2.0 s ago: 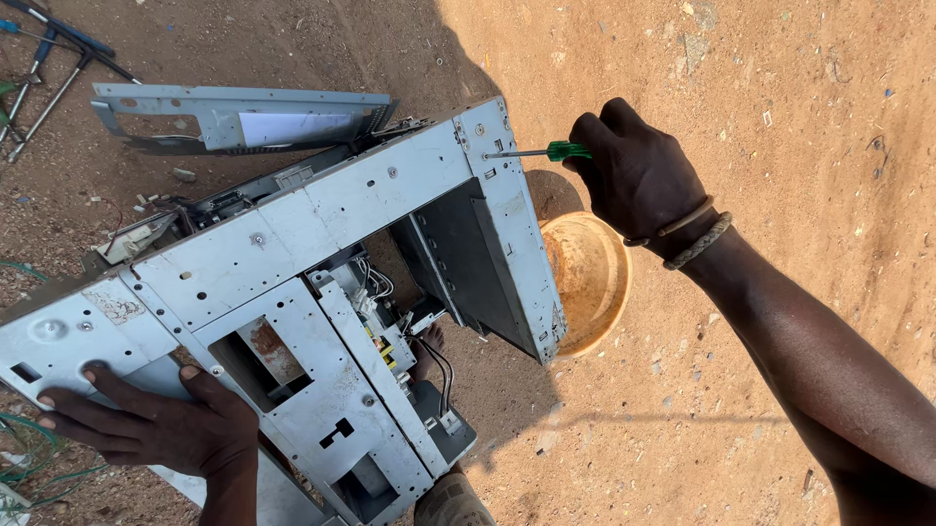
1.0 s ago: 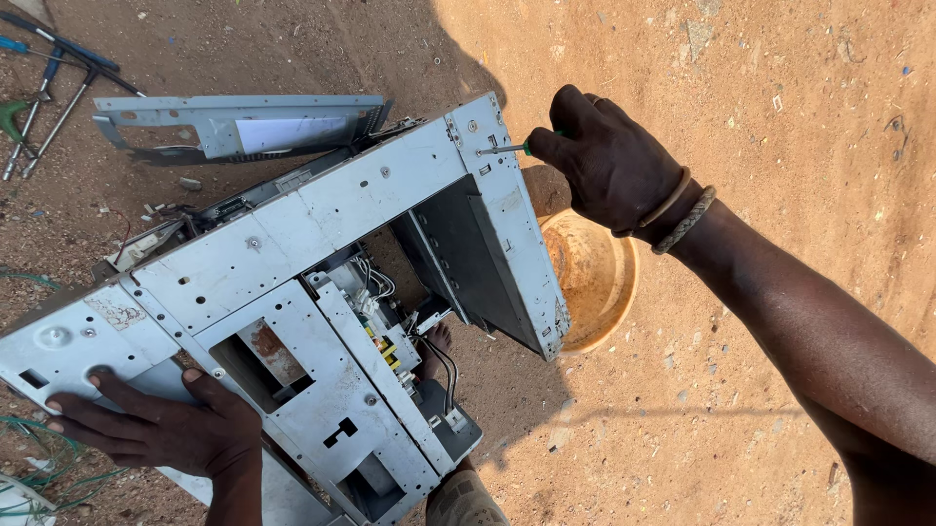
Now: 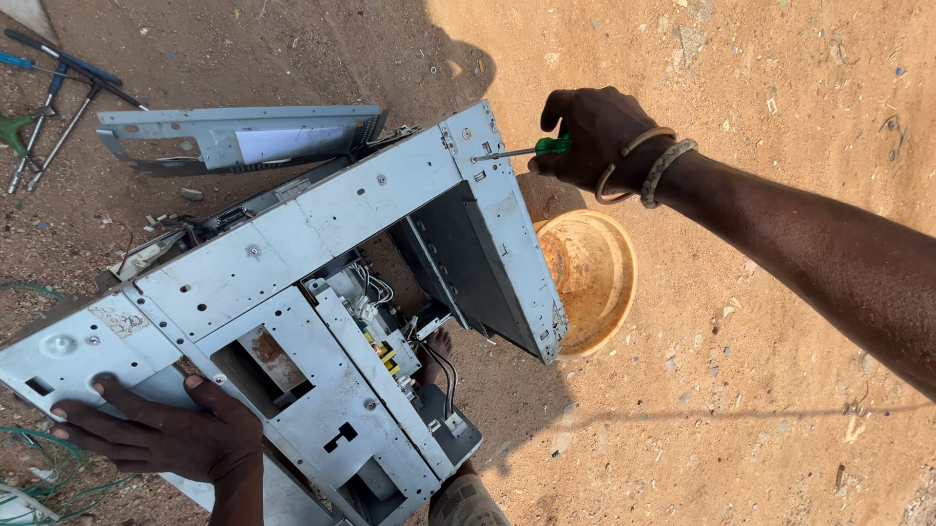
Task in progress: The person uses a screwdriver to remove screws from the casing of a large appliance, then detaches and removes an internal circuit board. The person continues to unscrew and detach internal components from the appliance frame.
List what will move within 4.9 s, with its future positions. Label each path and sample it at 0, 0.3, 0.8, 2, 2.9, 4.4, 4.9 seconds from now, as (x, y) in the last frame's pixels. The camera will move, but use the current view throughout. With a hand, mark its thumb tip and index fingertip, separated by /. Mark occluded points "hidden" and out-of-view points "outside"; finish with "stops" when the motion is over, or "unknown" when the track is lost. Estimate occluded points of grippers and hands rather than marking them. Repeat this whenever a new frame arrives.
green-handled screwdriver: (544, 146) (519, 149) (536, 143) (566, 134) (566, 143) (661, 303) (618, 307)
grey metal appliance frame: (317, 304) (321, 300) (312, 303) (318, 303) (316, 304) (344, 286) (348, 286)
right hand: (537, 161)/(555, 127) (550, 167)/(554, 149) (530, 165)/(539, 121) (540, 117)/(561, 101) (515, 139)/(526, 133) (647, 287)/(647, 302) (598, 296)/(603, 307)

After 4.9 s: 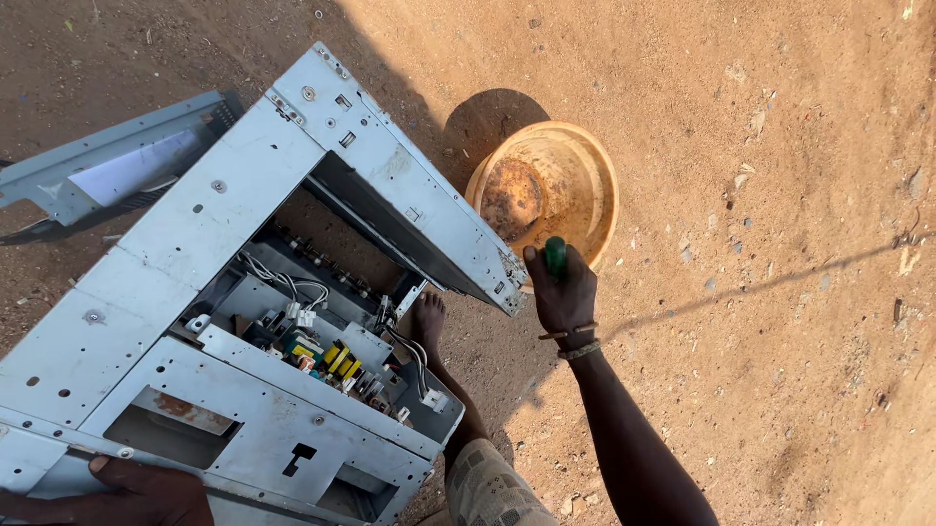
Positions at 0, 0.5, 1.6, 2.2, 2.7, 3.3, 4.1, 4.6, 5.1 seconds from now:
green-handled screwdriver: (554, 257) (468, 207) (545, 197) (543, 199) (532, 209) (510, 215) (502, 205) (500, 194) (504, 202)
right hand: (526, 252)/(540, 260) (466, 210)/(468, 198) (558, 191)/(604, 181) (556, 190)/(602, 182) (532, 205)/(539, 222) (513, 229)/(520, 222) (508, 212)/(510, 209) (499, 181)/(523, 162) (520, 210)/(524, 195)

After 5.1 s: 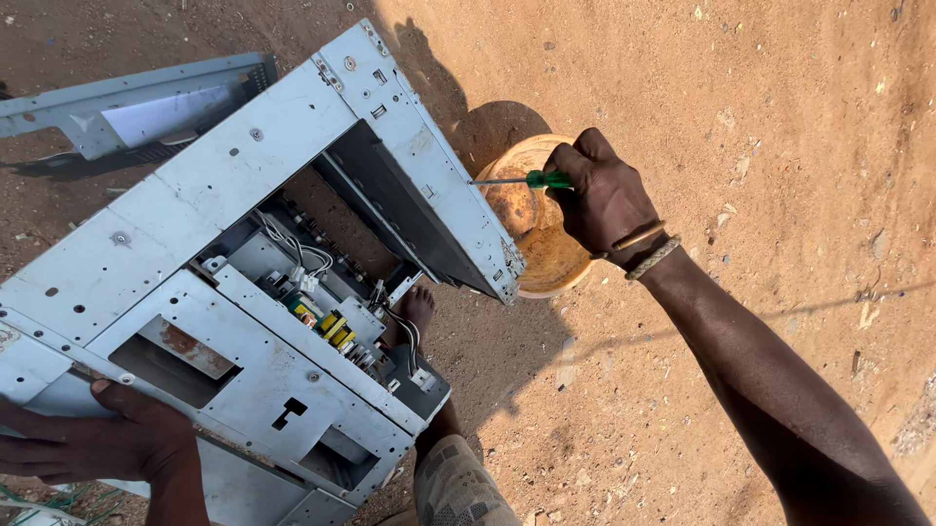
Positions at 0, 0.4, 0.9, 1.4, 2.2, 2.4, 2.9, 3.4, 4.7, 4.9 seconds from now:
green-handled screwdriver: (535, 180) (549, 188) (542, 191) (543, 182) (588, 213) (603, 252) (536, 317) (390, 366) (382, 384) (378, 399)
grey metal appliance frame: (263, 275) (281, 260) (270, 256) (270, 261) (272, 260) (280, 254) (263, 283) (268, 293) (251, 301) (240, 317)
left hand: (99, 378)/(2, 406) (322, 306)/(310, 293) (480, 214)/(468, 176) (476, 204)/(471, 181) (475, 194)/(469, 189) (470, 202)/(468, 191) (172, 399)/(125, 403) (128, 424)/(39, 450) (116, 433)/(23, 465) (106, 436)/(16, 465)
right hand: (548, 189)/(555, 174) (520, 179)/(548, 165) (509, 193)/(524, 181) (504, 192)/(522, 178) (554, 210)/(554, 202) (571, 250)/(578, 238) (517, 320)/(517, 320) (376, 388)/(385, 361) (366, 416)/(375, 392) (362, 417)/(375, 392)

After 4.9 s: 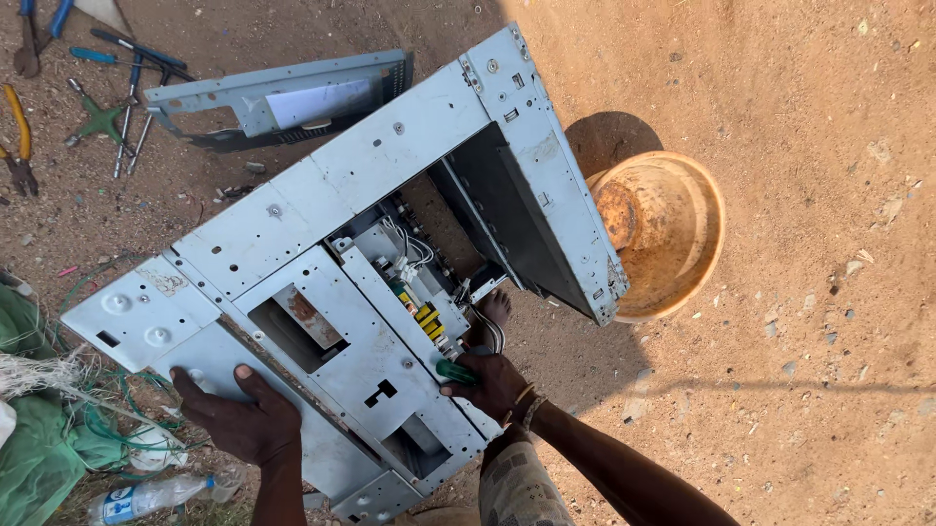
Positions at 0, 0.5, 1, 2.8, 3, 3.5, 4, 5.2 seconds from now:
green-handled screwdriver: (455, 371) (413, 258) (371, 267) (371, 248) (372, 229) (375, 241) (373, 241) (326, 235)
grey metal appliance frame: (351, 275) (353, 291) (354, 282) hidden (330, 272) (335, 294) (335, 296) (337, 283)
left hand: (242, 354)/(175, 363) (360, 251)/(299, 217) (353, 232)/(308, 203) unknown
right hand: (439, 384)/(452, 365) (424, 271)/(455, 256) (385, 280)/(402, 271) (383, 253)/(394, 255) (399, 252)/(395, 231) (402, 256)/(409, 231) (391, 244)/(393, 236) (319, 256)/(336, 227)

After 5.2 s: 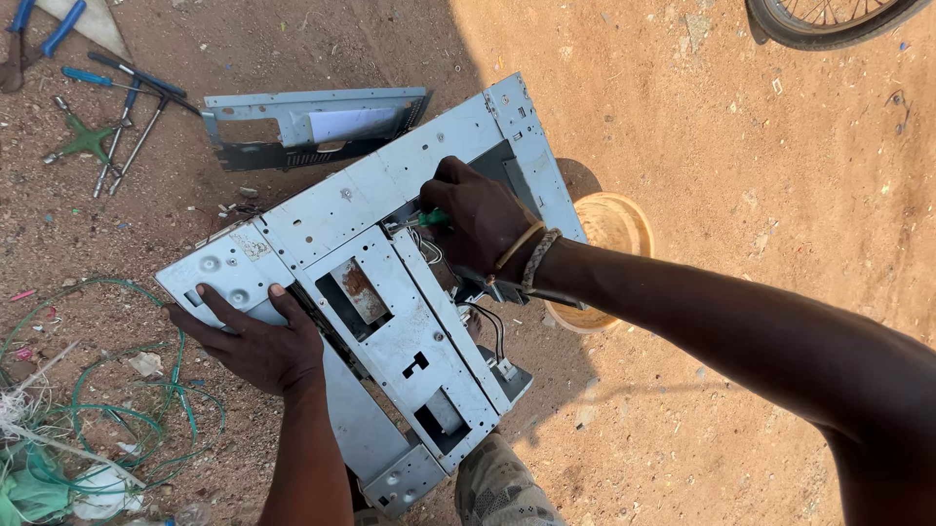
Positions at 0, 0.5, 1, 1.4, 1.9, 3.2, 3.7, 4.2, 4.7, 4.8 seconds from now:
green-handled screwdriver: (429, 219) (446, 228) (444, 227) (443, 231) (450, 231) (442, 217) (450, 225) (449, 231) (475, 226) (482, 224)
grey metal appliance frame: (383, 285) (387, 288) (389, 283) (385, 292) (379, 290) (401, 275) (404, 280) (406, 277) (413, 274) (414, 273)
right hand: (425, 234)/(434, 215) (442, 244)/(451, 212) (439, 240)/(463, 240) (446, 245)/(454, 228) (450, 240)/(453, 233) (441, 229)/(456, 210) (447, 237)/(451, 208) (446, 247)/(447, 225) (438, 229)/(455, 211) (434, 219)/(451, 206)

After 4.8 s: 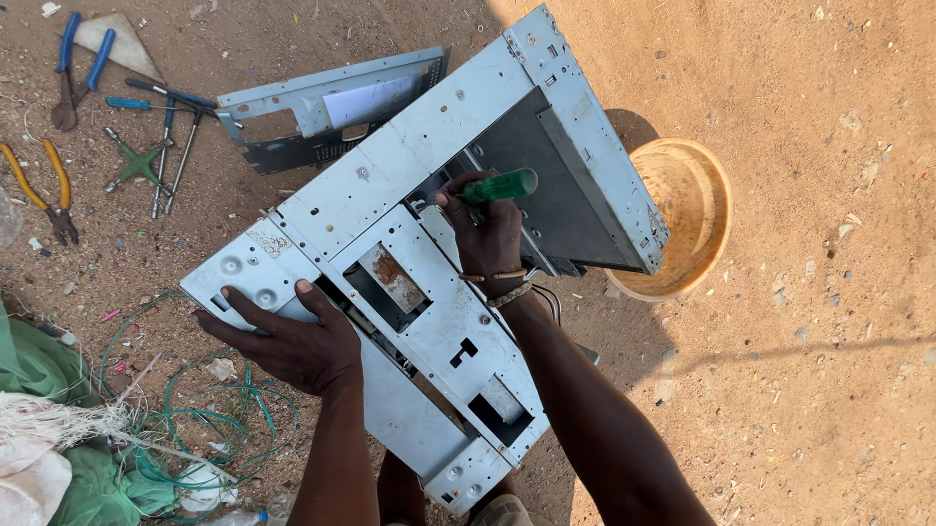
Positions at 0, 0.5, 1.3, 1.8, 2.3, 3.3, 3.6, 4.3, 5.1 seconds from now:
green-handled screwdriver: (486, 190) (485, 172) (791, 249) (629, 325) (615, 361) (515, 314) (502, 291) (508, 304) (540, 330)
grey metal appliance frame: (427, 256) (424, 252) (424, 234) (455, 236) (434, 246) (419, 228) (431, 229) (390, 242) (413, 222)
left hand: (295, 282)/(222, 290) (294, 281)/(221, 288) (293, 294)/(222, 290) (285, 297)/(209, 300) (240, 307)/(233, 317) (299, 272)/(209, 280) (298, 273)/(214, 284) (296, 299)/(219, 312) (302, 286)/(224, 295)
right hand: (430, 193)/(448, 175) (445, 183)/(451, 162) (769, 231)/(777, 228) (622, 319)/(626, 320) (606, 363)/(604, 341) (528, 326)/(527, 288) (505, 306)/(499, 277) (518, 313)/(503, 294) (545, 334)/(524, 308)

